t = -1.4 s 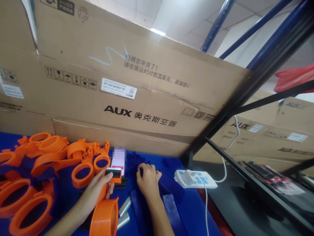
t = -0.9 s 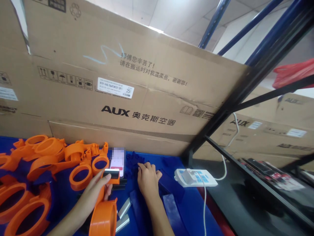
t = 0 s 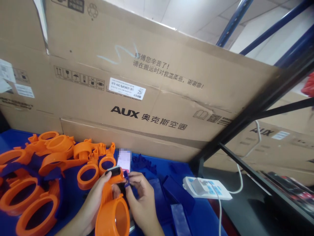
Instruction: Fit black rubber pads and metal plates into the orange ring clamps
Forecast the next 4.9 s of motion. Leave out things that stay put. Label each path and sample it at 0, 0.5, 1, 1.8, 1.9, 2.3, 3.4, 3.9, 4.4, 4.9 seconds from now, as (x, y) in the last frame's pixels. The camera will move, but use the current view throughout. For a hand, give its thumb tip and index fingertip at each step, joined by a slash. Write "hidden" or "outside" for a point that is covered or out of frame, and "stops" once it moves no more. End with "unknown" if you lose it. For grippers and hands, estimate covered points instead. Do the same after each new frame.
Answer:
orange ring clamp: (112, 208) (112, 211) (109, 211) (115, 211) (114, 211) hidden hidden (106, 216) (107, 217) (109, 215)
small blue plastic end cap: (126, 177) (124, 182) (122, 183) (129, 183) (129, 183) (131, 182) (135, 180) (124, 189) (123, 188) (122, 183)
left hand: (113, 170)/(118, 187) (115, 172)/(117, 191) (116, 173)/(117, 172) (121, 183)/(119, 171) (121, 185)/(119, 172) unknown
right hand: (129, 183)/(128, 182) (128, 185)/(127, 185) (124, 190)/(122, 175) (129, 183)/(129, 173) (129, 182)/(131, 175) (129, 179)/(130, 185) (134, 186)/(132, 170) (126, 196)/(123, 176) (125, 195)/(123, 179) (123, 193)/(122, 185)

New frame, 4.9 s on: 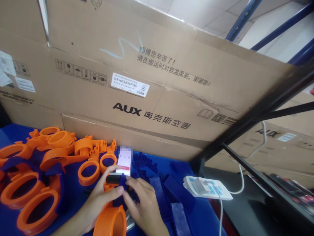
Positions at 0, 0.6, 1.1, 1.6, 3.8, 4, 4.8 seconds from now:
orange ring clamp: (110, 212) (107, 217) (120, 209) (116, 211) hidden (112, 205) (116, 205)
small blue plastic end cap: (123, 181) (120, 196) (125, 184) (124, 184) hidden (114, 173) (117, 177)
left hand: (121, 185)/(120, 167) (117, 198)/(120, 161) (125, 187)/(127, 171) (123, 186)/(125, 171) unknown
right hand: (125, 191)/(123, 183) (126, 196)/(124, 173) (130, 185)/(135, 177) (128, 186)/(135, 185) (123, 198)/(127, 180) (123, 197)/(128, 179) (125, 190)/(130, 177)

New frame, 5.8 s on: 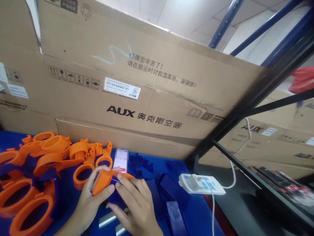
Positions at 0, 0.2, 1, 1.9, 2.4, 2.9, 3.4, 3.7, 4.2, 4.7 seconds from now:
orange ring clamp: (112, 181) (112, 181) (118, 204) (27, 200) (20, 217) (11, 235) stops
blue plastic guard plate: (117, 195) (117, 195) (128, 179) hidden hidden hidden hidden hidden hidden hidden
orange ring clamp: (85, 172) (85, 172) (85, 172) (85, 172) (85, 172) (85, 172) (87, 166) (83, 161) (125, 190) (124, 201)
right hand: (111, 204)/(115, 185) (111, 204)/(115, 185) (134, 178)/(126, 184) (129, 187)/(123, 195) (126, 190)/(121, 197) (125, 189)/(121, 200) (125, 185)/(125, 198) (122, 189)/(118, 199) (131, 176)/(130, 166) (136, 172)/(128, 171)

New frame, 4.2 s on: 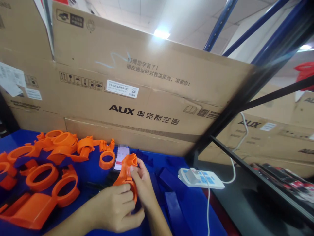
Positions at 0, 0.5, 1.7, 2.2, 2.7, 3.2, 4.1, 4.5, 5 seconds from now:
orange ring clamp: (127, 178) (125, 186) (105, 176) (106, 178) (111, 189) (112, 194) (108, 194) (107, 197) (111, 196)
serrated metal plate: hidden hidden hidden (120, 195) (137, 159) (136, 161) (133, 164) (133, 165) (129, 164)
left hand: (136, 206)/(144, 209) (120, 170)/(121, 155) (111, 154)/(109, 152) (113, 156)/(112, 154) (119, 161)/(119, 159) (120, 163)/(119, 163) (119, 163)/(117, 164) (120, 165)/(120, 167) (122, 166)/(124, 171)
right hand: (131, 165)/(131, 158) (136, 162)/(129, 163) (125, 191)/(122, 193) (129, 192)/(126, 192) (140, 163)/(140, 164) (141, 162)/(138, 163) (137, 164)/(135, 168) (137, 164)/(136, 167) (134, 164)/(133, 169)

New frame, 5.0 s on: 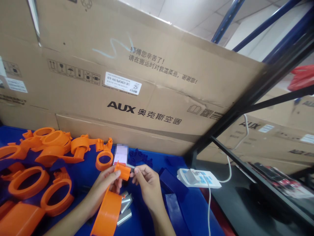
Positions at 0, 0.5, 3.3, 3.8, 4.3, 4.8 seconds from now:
orange ring clamp: (109, 205) (110, 200) (100, 192) (113, 206) (109, 208) (110, 206)
serrated metal plate: (129, 167) (127, 162) (110, 154) (123, 165) (121, 166) (116, 164)
black rubber pad: hidden hidden (126, 170) (125, 170) (122, 172) (116, 169)
left hand: (121, 169)/(123, 175) (119, 166)/(117, 171) (108, 160)/(102, 179) (124, 174)/(126, 169) (122, 173)/(124, 175) (119, 167)/(114, 179)
right hand: (135, 167)/(133, 172) (141, 165)/(135, 168) (131, 175)/(129, 171) (131, 175)/(128, 167) (128, 177)/(126, 167) (143, 168)/(143, 162)

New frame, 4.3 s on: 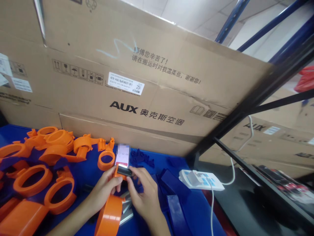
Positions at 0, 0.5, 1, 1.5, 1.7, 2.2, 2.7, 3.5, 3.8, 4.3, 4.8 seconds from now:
orange ring clamp: (111, 207) (112, 206) (113, 209) (113, 209) (113, 210) (114, 209) (116, 208) (118, 205) (118, 204) (116, 202) (116, 201)
serrated metal plate: (124, 166) (119, 164) (121, 167) (122, 168) (121, 168) (122, 168) (123, 170) (125, 175) (124, 173) (121, 170) (120, 168)
black rubber pad: (125, 172) (118, 169) (121, 172) (121, 172) (121, 172) (121, 173) (122, 175) (123, 181) (123, 179) (120, 176) (120, 173)
small blue plastic end cap: hidden hidden hidden hidden hidden (143, 168) (142, 172) (139, 171) (136, 172) stops
left hand: (124, 173)/(126, 175) (121, 167)/(116, 179) (124, 170)/(119, 181) (124, 171)/(119, 181) (124, 171)/(118, 182) (124, 172)/(120, 183) (125, 174)/(124, 184) (125, 180)/(125, 186) (125, 178)/(124, 188) (124, 173)/(123, 187) (123, 170)/(121, 184)
right hand: (130, 178)/(128, 167) (145, 169)/(145, 162) (143, 176)/(143, 171) (143, 174)/(143, 169) (142, 171)/(143, 167) (138, 168)/(140, 160) (138, 170)/(135, 167) (140, 173)/(136, 166) (136, 175)/(135, 166) (133, 177)/(133, 166) (135, 177)/(135, 163)

